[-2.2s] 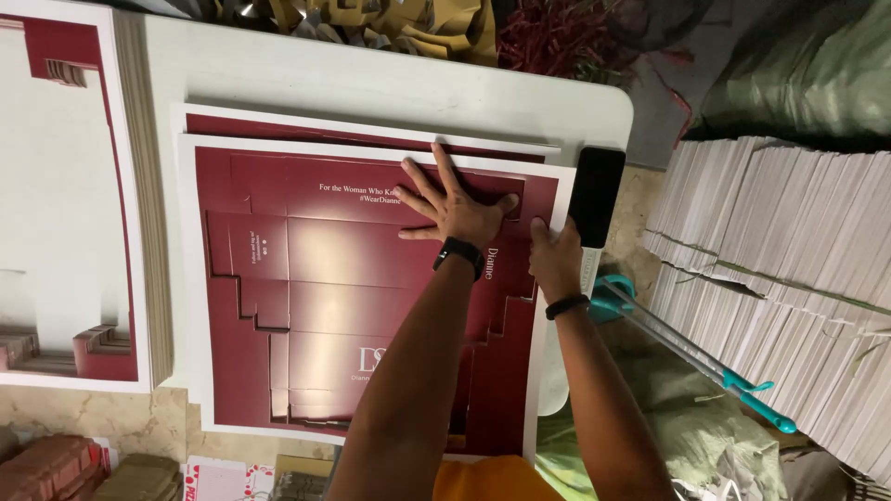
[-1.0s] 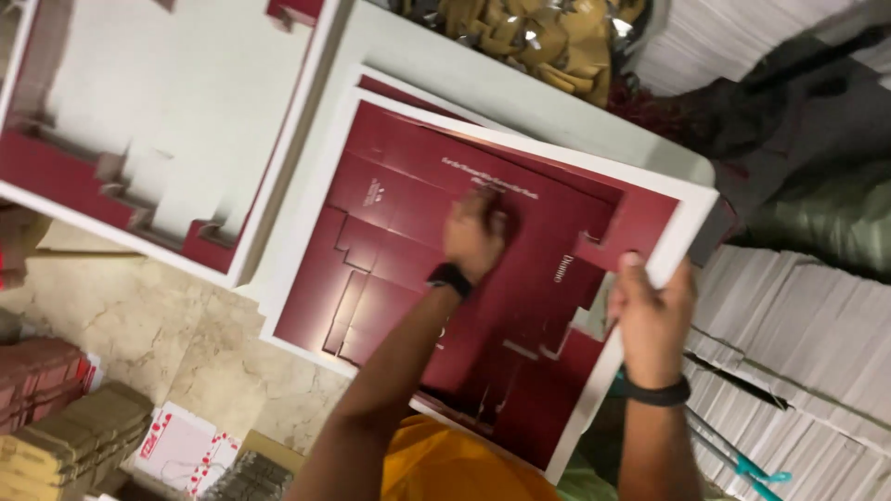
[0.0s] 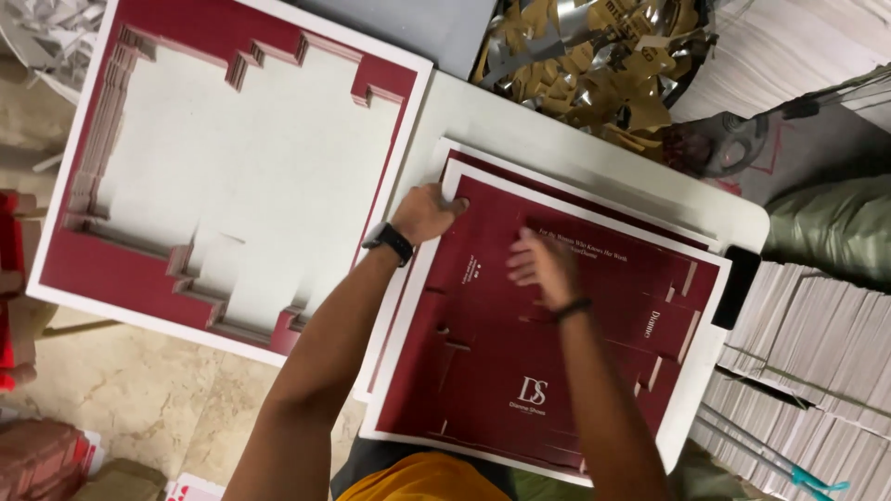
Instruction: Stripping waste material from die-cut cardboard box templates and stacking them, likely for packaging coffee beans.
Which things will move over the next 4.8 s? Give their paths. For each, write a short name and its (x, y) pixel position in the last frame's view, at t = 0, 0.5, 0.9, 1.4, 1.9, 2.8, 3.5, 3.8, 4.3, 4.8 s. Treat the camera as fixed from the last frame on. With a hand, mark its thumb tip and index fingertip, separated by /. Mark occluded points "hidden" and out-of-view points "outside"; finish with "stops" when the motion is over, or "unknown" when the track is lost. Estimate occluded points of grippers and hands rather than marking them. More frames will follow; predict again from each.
maroon and white cardboard waste frames: (412, 387) (402, 383) (402, 377) (407, 373) (414, 383) (418, 385) (432, 402) (428, 410) (434, 424) (415, 395)
maroon die-cut shoe box blanks: (550, 320) (549, 328) (544, 318) (546, 317) (556, 335) (551, 326) (557, 333) (553, 337) (572, 353) (555, 332)
left hand: (468, 206)/(451, 207) (462, 218)/(446, 216) (451, 235)/(434, 234) (445, 218)/(438, 231) (467, 245)/(454, 252) (446, 226)/(435, 231) (427, 285)/(405, 271) (435, 289)/(397, 265) (462, 400)/(409, 326) (387, 405)/(369, 395)
right hand: (524, 229)/(515, 247) (476, 216)/(481, 241) (441, 244)/(457, 274) (484, 226)/(472, 255) (472, 220)/(468, 242) (497, 232)/(484, 244) (613, 441)/(672, 413) (613, 438)/(668, 410) (621, 446)/(684, 422) (636, 446)/(679, 415)

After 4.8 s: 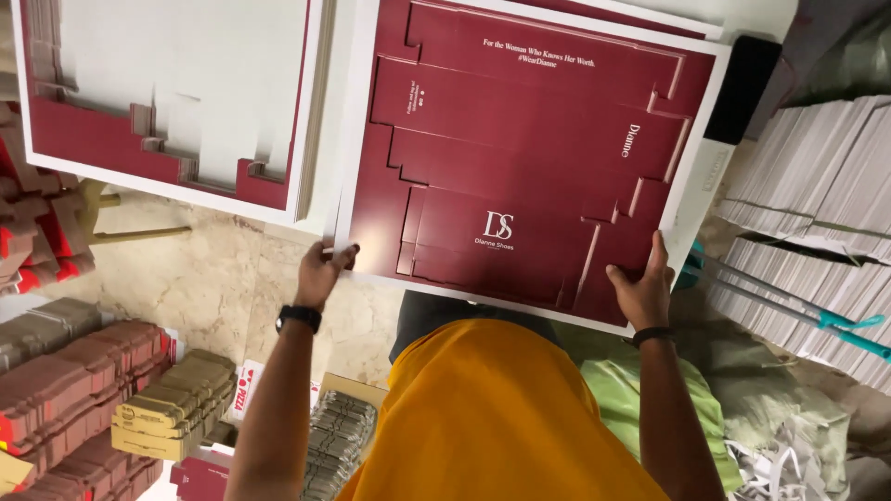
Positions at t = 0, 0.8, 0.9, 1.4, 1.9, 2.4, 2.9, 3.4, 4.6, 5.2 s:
maroon and white cardboard waste frames: (376, 230) (367, 228) (378, 226) (371, 227) (355, 231) (376, 232) (375, 227) (379, 230) (336, 324) (160, 384)
maroon die-cut shoe box blanks: (518, 156) (516, 159) (517, 152) (519, 161) (520, 174) (519, 157) (515, 144) (528, 151) (495, 168) (495, 168)
left hand: (355, 246)/(342, 242) (424, 264)/(401, 273) (417, 259)/(404, 269) (400, 258)/(382, 261) (385, 262)/(368, 249) (334, 240)/(331, 249) (380, 200)/(369, 211) (368, 210)/(357, 217) (323, 357)/(318, 346) (163, 413)/(181, 410)
right hand: (609, 268)/(660, 233) (613, 262)/(677, 240) (609, 263)/(670, 241) (600, 263)/(643, 246) (648, 241)/(665, 229) (630, 255)/(653, 245) (590, 248)/(649, 202) (590, 239)/(633, 200) (638, 215)/(685, 176) (320, 148)/(285, 84)

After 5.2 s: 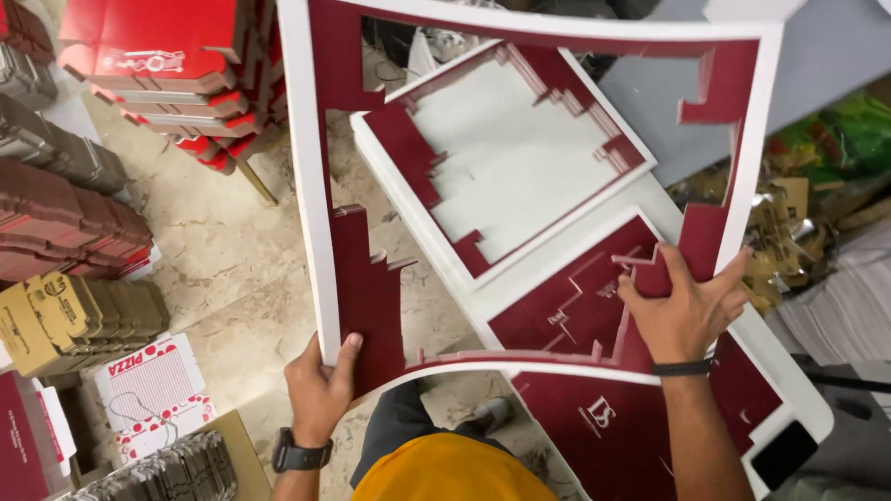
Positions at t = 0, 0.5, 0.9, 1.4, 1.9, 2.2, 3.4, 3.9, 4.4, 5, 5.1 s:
maroon and white cardboard waste frames: (370, 317) (336, 255) (375, 245) (371, 235) (182, 209) outside hidden (155, 234) outside (10, 65) (89, 34)
left hand: (355, 340)/(348, 347) (328, 285)/(328, 286) (366, 270)/(359, 290) (359, 255)/(354, 240) (350, 262)/(366, 257) outside unknown
right hand: (624, 282)/(659, 247) (594, 180)/(628, 145) (624, 149)/(650, 112) unknown

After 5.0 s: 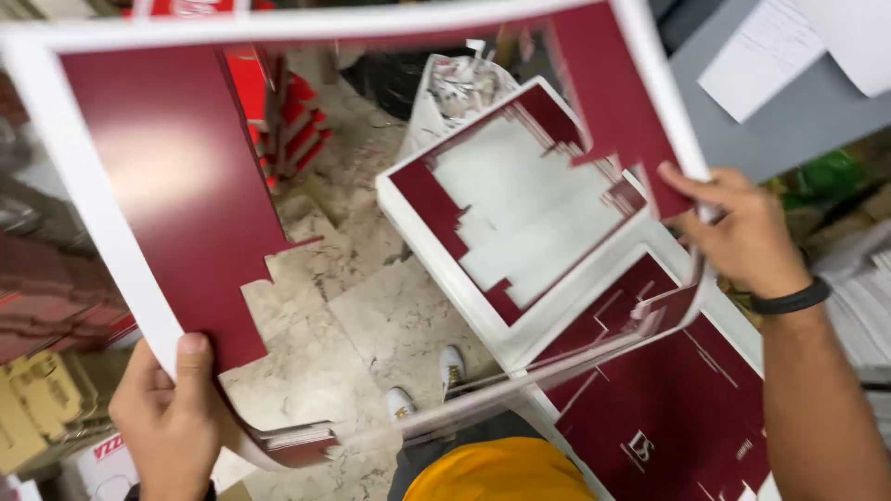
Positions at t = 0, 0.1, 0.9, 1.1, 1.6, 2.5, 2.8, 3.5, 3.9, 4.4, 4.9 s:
maroon and white cardboard waste frames: (174, 209) (228, 170) (415, 191) (414, 190) (416, 205) (404, 208) (405, 200) (405, 195) (403, 203) (431, 207) (431, 207)
left hand: (190, 338)/(194, 330) (263, 308)/(259, 318) (451, 232)/(450, 250) (451, 228)/(447, 255) (448, 239)/(451, 259) (465, 215)/(452, 199) (468, 214)/(463, 213) (471, 216)/(461, 210) (463, 219)/(460, 221) (467, 304)/(462, 285) (411, 392)/(391, 374)
right hand: (686, 219)/(669, 170) (730, 204)/(722, 157) (628, 151)/(610, 132) (618, 147)/(599, 130) (604, 160)/(590, 142) (603, 160)/(589, 143) (603, 160)/(589, 142) (542, 133)/(554, 86) (539, 135)/(552, 86) (582, 204)/(589, 184) (640, 391)/(666, 367)

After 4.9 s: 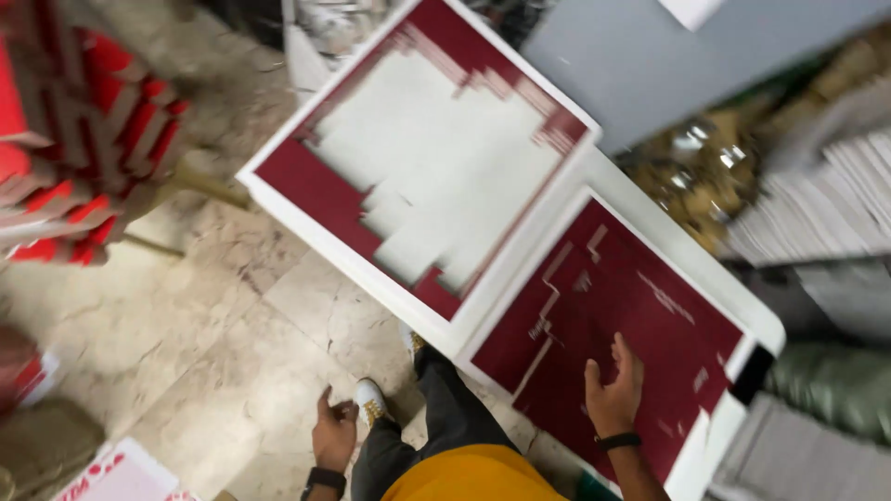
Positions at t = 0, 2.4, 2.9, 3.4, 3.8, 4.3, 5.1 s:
maroon die-cut shoe box blanks: hidden outside outside (27, 428) outside outside outside
left hand: (354, 405)/(329, 388) outside outside outside outside outside outside

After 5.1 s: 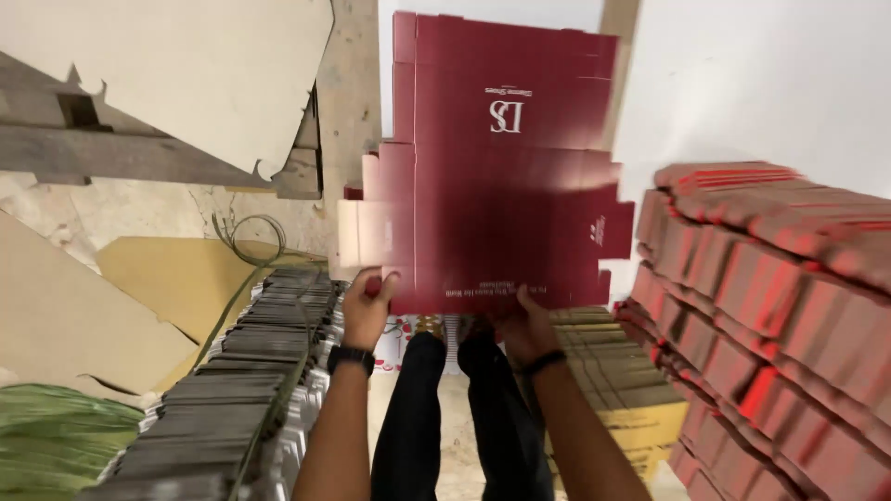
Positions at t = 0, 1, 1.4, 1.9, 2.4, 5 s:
left hand: (396, 274)/(388, 270) (369, 254)/(361, 176) (357, 221)/(370, 177) (337, 255)/(312, 208) (366, 222)/(350, 212) outside
right hand: (520, 286)/(508, 278) (591, 267)/(627, 210) (594, 250)/(610, 182) (605, 252)/(637, 194) (606, 220)/(614, 214) unknown

